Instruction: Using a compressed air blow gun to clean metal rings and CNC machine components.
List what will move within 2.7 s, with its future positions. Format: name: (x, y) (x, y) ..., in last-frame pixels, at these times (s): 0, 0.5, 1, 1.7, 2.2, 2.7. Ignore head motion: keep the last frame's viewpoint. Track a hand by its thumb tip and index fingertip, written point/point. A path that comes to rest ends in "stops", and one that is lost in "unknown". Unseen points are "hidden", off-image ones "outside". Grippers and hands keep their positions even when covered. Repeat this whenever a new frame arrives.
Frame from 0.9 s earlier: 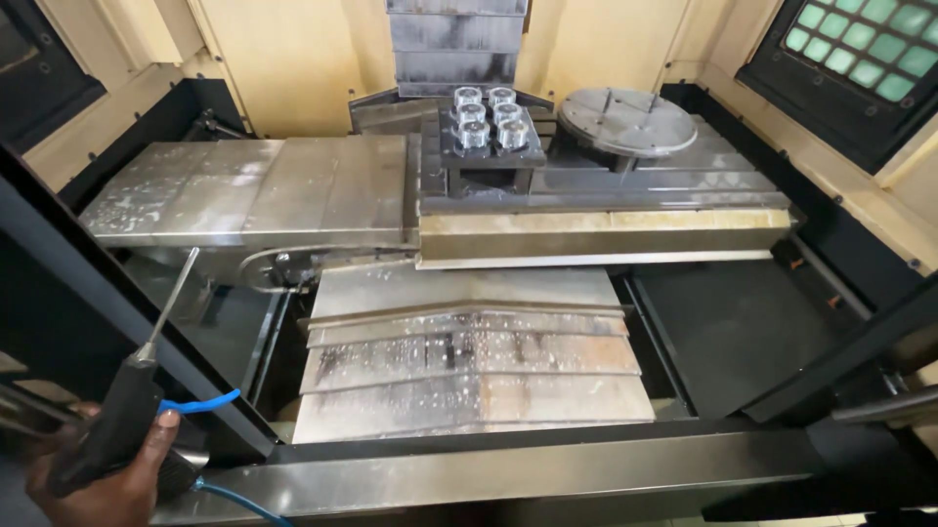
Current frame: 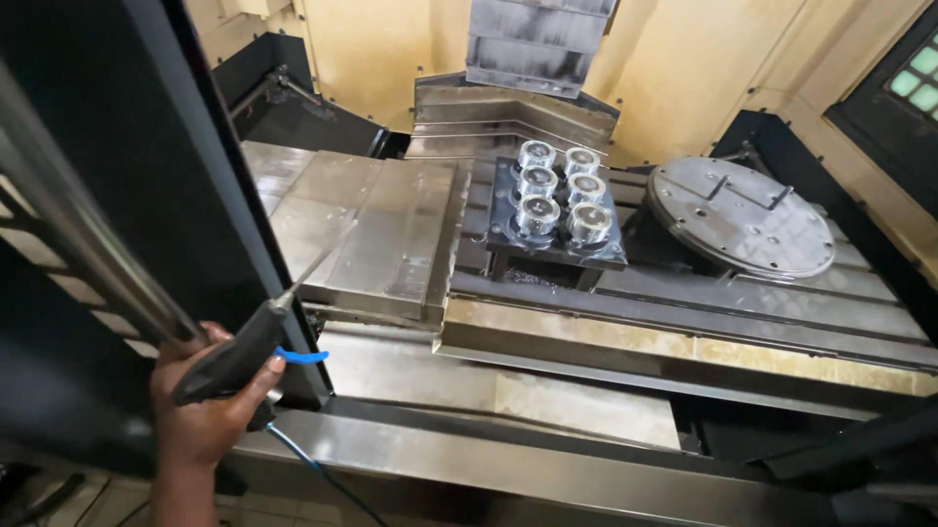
black air blow gun with blue trigger: (246, 351) (297, 353) (319, 368) (392, 441) (370, 457) (366, 455)
black sliding machine door with grid window and steel handle: (110, 234) (142, 209) (144, 176) (169, 187) (90, 154) (99, 148)
black sliding machine door with grid window and steel handle: (879, 451) (879, 451) (876, 386) (874, 341) (747, 316) (708, 319)
left hand: (277, 363)/(256, 349) (323, 370)/(304, 358) (341, 389)/(331, 363) (407, 474)/(405, 442) (378, 492)/(391, 445) (362, 498)/(377, 453)

